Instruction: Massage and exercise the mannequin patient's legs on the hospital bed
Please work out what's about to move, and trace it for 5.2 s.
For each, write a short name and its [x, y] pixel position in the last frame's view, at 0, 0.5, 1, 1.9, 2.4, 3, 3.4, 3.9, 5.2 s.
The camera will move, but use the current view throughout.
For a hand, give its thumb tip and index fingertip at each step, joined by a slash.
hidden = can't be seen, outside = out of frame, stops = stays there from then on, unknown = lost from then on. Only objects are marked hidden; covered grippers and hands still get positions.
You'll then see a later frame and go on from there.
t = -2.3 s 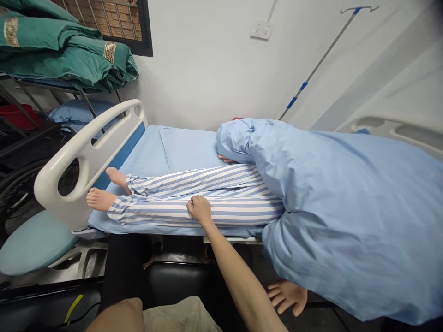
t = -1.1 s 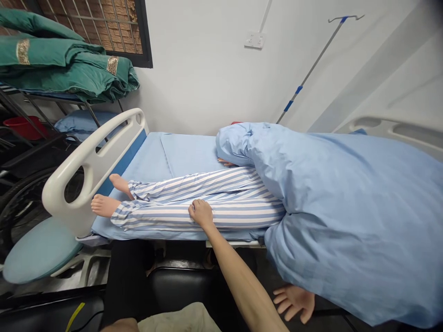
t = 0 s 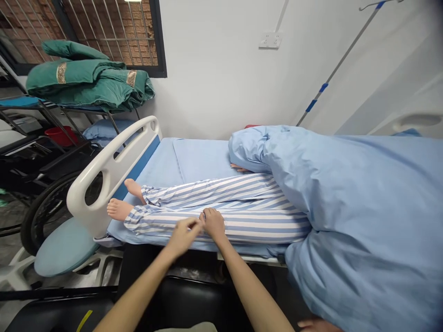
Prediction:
left hand: [202, 225]/[205, 232] [163, 204]/[162, 211] [164, 204]/[161, 211] [166, 182]/[166, 186] [171, 171]/[172, 178] [178, 176]/[176, 183] [192, 170]/[191, 176] [196, 174]/[194, 179] [211, 172]/[210, 178]
right hand: [203, 213]/[204, 215] [197, 208]/[197, 211] [158, 181]/[160, 187] [164, 179]/[167, 183] [174, 172]/[176, 178] [189, 171]/[192, 178] [195, 169]/[196, 176] [200, 169]/[203, 175] [219, 169]/[222, 175]

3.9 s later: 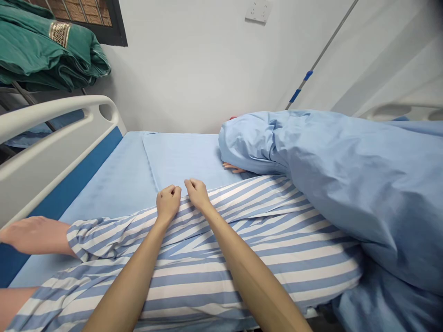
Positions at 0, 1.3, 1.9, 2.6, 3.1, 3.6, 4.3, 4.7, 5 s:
left hand: [177, 188]/[174, 198] [202, 182]/[202, 192] [218, 175]/[220, 186] [235, 169]/[236, 178] [238, 171]/[239, 180] [249, 165]/[248, 173] [266, 166]/[267, 173] [231, 169]/[229, 179] [147, 183]/[142, 195]
right hand: [185, 179]/[190, 190] [215, 176]/[221, 186] [221, 172]/[227, 182] [241, 166]/[239, 176] [246, 165]/[243, 175] [257, 159]/[255, 169] [278, 157]/[274, 167] [276, 160]/[270, 169] [273, 161]/[269, 170]

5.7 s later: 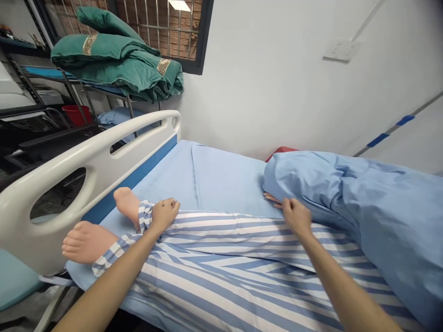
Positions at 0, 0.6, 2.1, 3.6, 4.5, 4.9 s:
left hand: [175, 203]/[173, 210] [176, 193]/[176, 201] [196, 196]/[197, 204] [211, 197]/[210, 207] [228, 198]/[225, 208] [231, 199]/[229, 210]
right hand: [284, 199]/[287, 208] [179, 196]/[180, 207] [202, 192]/[201, 203] [215, 193]/[214, 205] [234, 195]/[232, 205] [240, 200]/[240, 212]

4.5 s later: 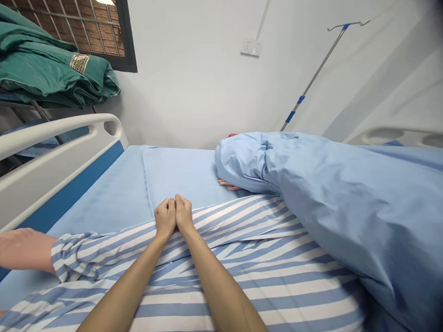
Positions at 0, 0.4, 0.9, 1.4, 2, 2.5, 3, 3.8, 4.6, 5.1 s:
left hand: [172, 200]/[171, 213] [176, 201]/[176, 213] [189, 199]/[192, 209] [194, 199]/[193, 211] [210, 196]/[212, 206] [226, 187]/[227, 197] [231, 192]/[232, 202] [255, 187]/[256, 195] [211, 195]/[207, 206] [130, 218]/[123, 231]
right hand: [177, 195]/[177, 207] [183, 200]/[186, 212] [194, 193]/[195, 204] [207, 192]/[207, 204] [215, 188]/[216, 199] [234, 186]/[231, 197] [245, 184]/[243, 196] [259, 182]/[254, 191] [264, 182]/[263, 192] [258, 183]/[257, 192]

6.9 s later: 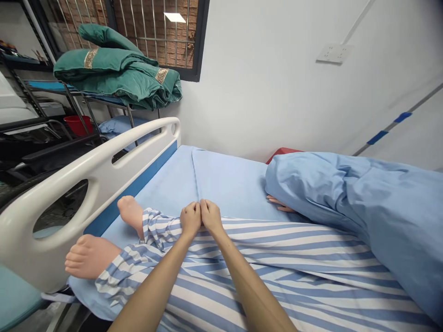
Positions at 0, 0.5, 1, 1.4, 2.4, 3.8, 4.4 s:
left hand: [198, 203]/[200, 214] [209, 193]/[207, 203] [211, 201]/[211, 212] [216, 205]/[214, 215] [229, 204]/[229, 215] [248, 206]/[247, 216] [260, 206]/[261, 217]
right hand: [203, 200]/[204, 212] [214, 200]/[210, 209] [216, 198]/[215, 209] [224, 202]/[224, 214] [237, 204]/[234, 215] [264, 203]/[261, 216] [270, 201]/[267, 212]

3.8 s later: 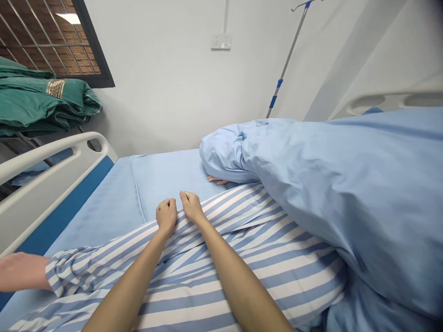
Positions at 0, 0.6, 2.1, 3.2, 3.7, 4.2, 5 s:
left hand: [172, 199]/[173, 209] [183, 195]/[187, 204] [201, 191]/[205, 199] [223, 179]/[223, 187] [231, 178]/[232, 187] unknown
right hand: [182, 191]/[183, 203] [187, 187]/[187, 198] [209, 182]/[212, 192] [229, 174]/[225, 182] [237, 170]/[234, 177] [245, 169]/[239, 175] [240, 177]/[238, 182]

